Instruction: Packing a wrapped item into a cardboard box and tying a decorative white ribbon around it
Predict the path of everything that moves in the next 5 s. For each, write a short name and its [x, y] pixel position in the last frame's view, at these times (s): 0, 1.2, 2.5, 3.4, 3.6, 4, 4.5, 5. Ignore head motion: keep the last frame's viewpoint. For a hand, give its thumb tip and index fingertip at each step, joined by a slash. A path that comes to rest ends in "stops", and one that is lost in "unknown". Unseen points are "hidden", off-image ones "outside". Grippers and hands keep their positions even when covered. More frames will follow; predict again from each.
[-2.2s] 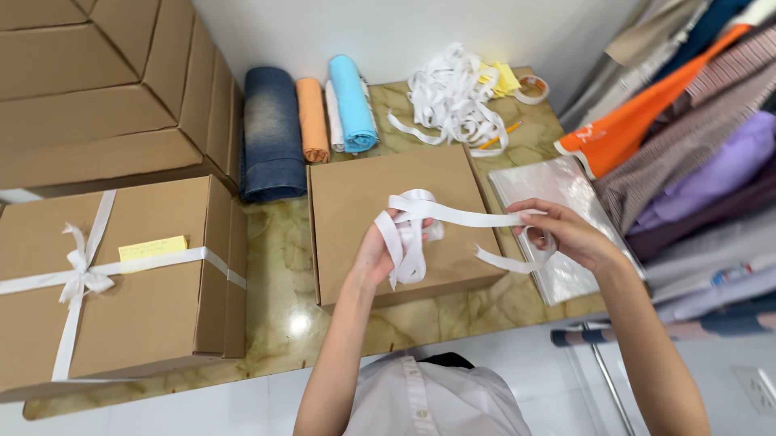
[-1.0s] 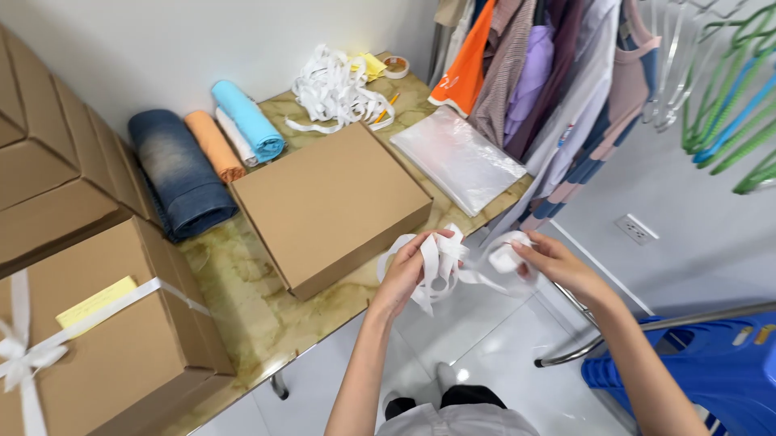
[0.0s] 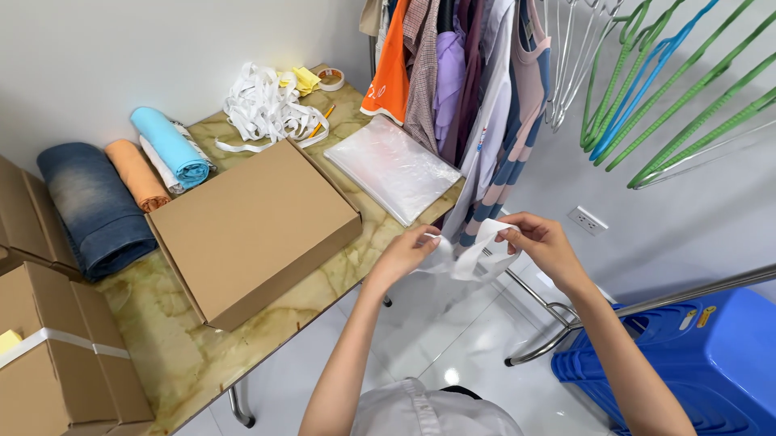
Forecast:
white ribbon strip: [467, 258] [471, 254] [457, 270] [448, 242] [448, 241] [423, 242] [348, 261] [297, 271]
left hand: [438, 241]/[442, 233] [481, 238]/[474, 253] [409, 222]/[414, 236] [412, 238]/[411, 248] [407, 240]/[401, 251] [373, 234]/[367, 249] [274, 291]/[270, 309] [211, 329]/[204, 361]
right hand: [501, 232]/[495, 223] [476, 244]/[473, 253] [508, 234]/[509, 260] [486, 234]/[498, 248] [490, 232]/[502, 244] [478, 232]/[485, 244] [411, 219]/[419, 223] [359, 216]/[368, 216]

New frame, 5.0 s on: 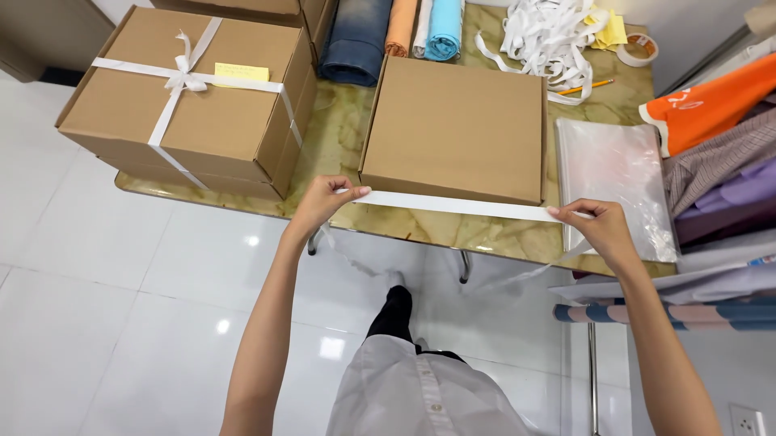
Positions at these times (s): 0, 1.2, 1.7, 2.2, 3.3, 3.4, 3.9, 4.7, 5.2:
white ribbon strip: [458, 206] [458, 128] [458, 116] [456, 111] [456, 124] stops
left hand: [370, 188]/[347, 204] [362, 118]/[361, 110] [367, 95]/[379, 95] [363, 87]/[366, 97] [372, 122]/[371, 120] [366, 125]/[363, 122] [372, 123]/[369, 123] [349, 129]/[351, 124] [360, 119]/[359, 124]
right hand: [551, 211]/[557, 219] [552, 148]/[548, 136] [551, 128]/[538, 119] [541, 125]/[544, 127] [539, 123]/[540, 130] [538, 124]/[538, 131] [533, 123]/[532, 129] [543, 117]/[542, 123] [541, 128]/[540, 135]

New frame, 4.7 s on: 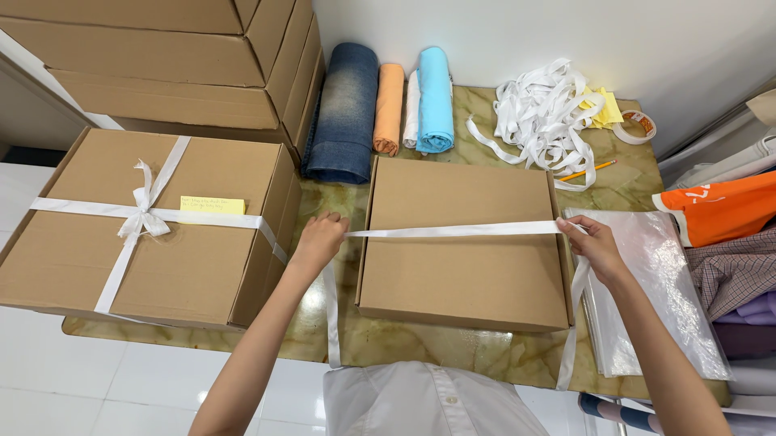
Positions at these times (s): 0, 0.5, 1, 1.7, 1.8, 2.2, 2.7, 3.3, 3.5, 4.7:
white ribbon strip: [458, 230] [458, 236] [453, 234] [455, 234] [455, 234] [448, 235] [442, 232] [454, 240] stops
left hand: [341, 238]/[342, 233] [353, 234]/[353, 238] [351, 227]/[351, 231] [356, 237]/[357, 243] [355, 235]/[359, 248] [342, 261]/[339, 250] [321, 223]/[319, 220] [371, 236]/[356, 232] [378, 245]/[360, 252] [366, 220]/[360, 228]
right hand: [559, 222]/[557, 226] [557, 233]/[557, 239] [546, 238]/[554, 238] [543, 237]/[552, 236] [544, 237]/[553, 236] [543, 237]/[553, 237] [544, 237]/[553, 238] [543, 236]/[553, 235] [544, 235]/[553, 235] [552, 241]/[563, 240]

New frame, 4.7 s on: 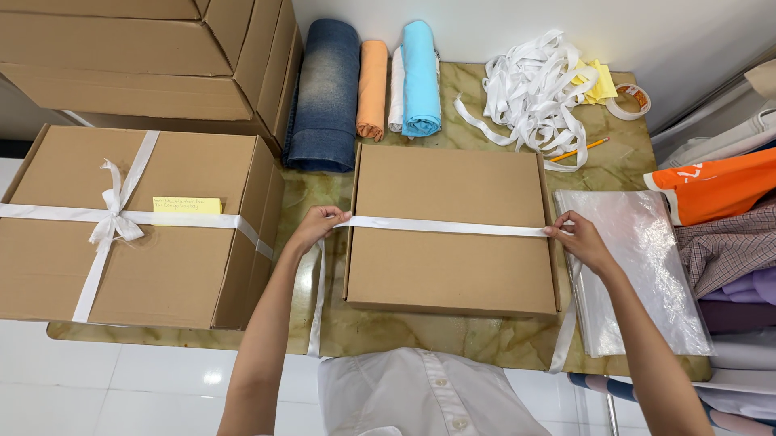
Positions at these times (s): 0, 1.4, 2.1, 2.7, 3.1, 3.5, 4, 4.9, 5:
white ribbon strip: [449, 226] [450, 228] [449, 227] [446, 225] [446, 225] [452, 184] [359, 229] [368, 205] [370, 205]
flat brown cardboard box: [451, 226] [451, 226] [451, 226] [446, 227] [446, 232] [464, 225] [476, 162] [472, 126] [472, 125]
left hand: [352, 213]/[346, 222] [349, 219]/[349, 228] [348, 218]/[350, 230] [341, 222]/[346, 234] [339, 226]/[346, 234] [330, 217]/[339, 220] [340, 194]/[345, 196] [361, 168]/[369, 174] [362, 167]/[370, 171]
right hand: [544, 228]/[555, 227] [550, 223]/[551, 237] [544, 230]/[547, 240] [540, 248]/[537, 251] [541, 249]/[534, 249] [549, 238]/[541, 233] [565, 197]/[562, 204] [555, 175]/[546, 182] [556, 175]/[546, 181]

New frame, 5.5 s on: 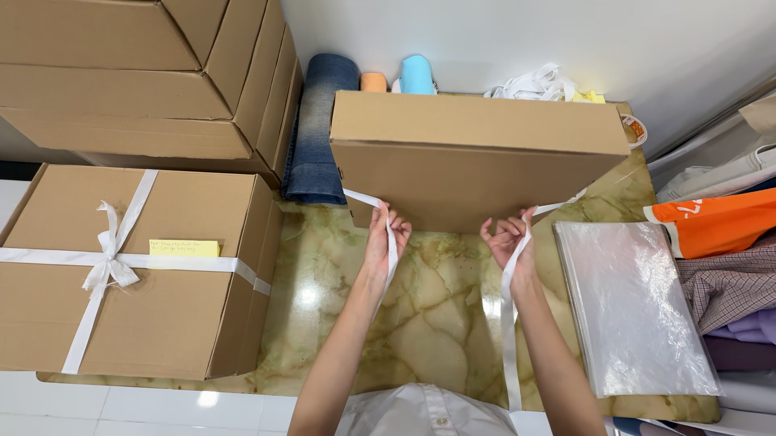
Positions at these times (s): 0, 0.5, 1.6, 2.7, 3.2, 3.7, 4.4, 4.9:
white ribbon strip: [388, 224] [413, 211] [439, 207] [438, 216] [443, 217] [448, 218] [455, 219] [453, 223]
left hand: [382, 204]/[387, 204] [415, 206]/[421, 204] [448, 200]/[459, 199] [405, 195]/[411, 191] [440, 206]/[444, 203] [448, 209]/[450, 207] [455, 212]/[455, 211] [452, 212]/[458, 213]
right hand: [533, 209]/[527, 211] [497, 206]/[496, 209] [472, 207]/[457, 216] [465, 217]/[456, 222] [462, 205]/[454, 205] [457, 205]/[451, 202] [459, 204]/[458, 209] [458, 206]/[457, 212]

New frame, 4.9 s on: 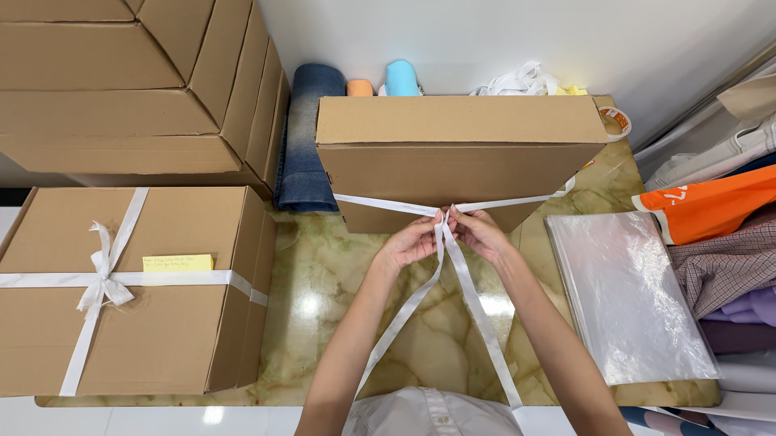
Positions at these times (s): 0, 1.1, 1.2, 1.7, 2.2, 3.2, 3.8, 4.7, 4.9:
left hand: [442, 211]/[448, 213] [440, 205]/[447, 205] [440, 205]/[447, 206] [449, 207]/[455, 208] [449, 202]/[458, 201] [457, 192]/[457, 202] [454, 196]/[457, 201] [444, 202]/[448, 203] [447, 198]/[451, 200]
right hand: [447, 205]/[447, 211] [478, 195]/[474, 195] [478, 195]/[474, 194] [479, 192]/[474, 193] [479, 190]/[474, 191] [442, 211]/[443, 213] [448, 208]/[448, 209] [467, 204]/[466, 208] [458, 217]/[466, 214]

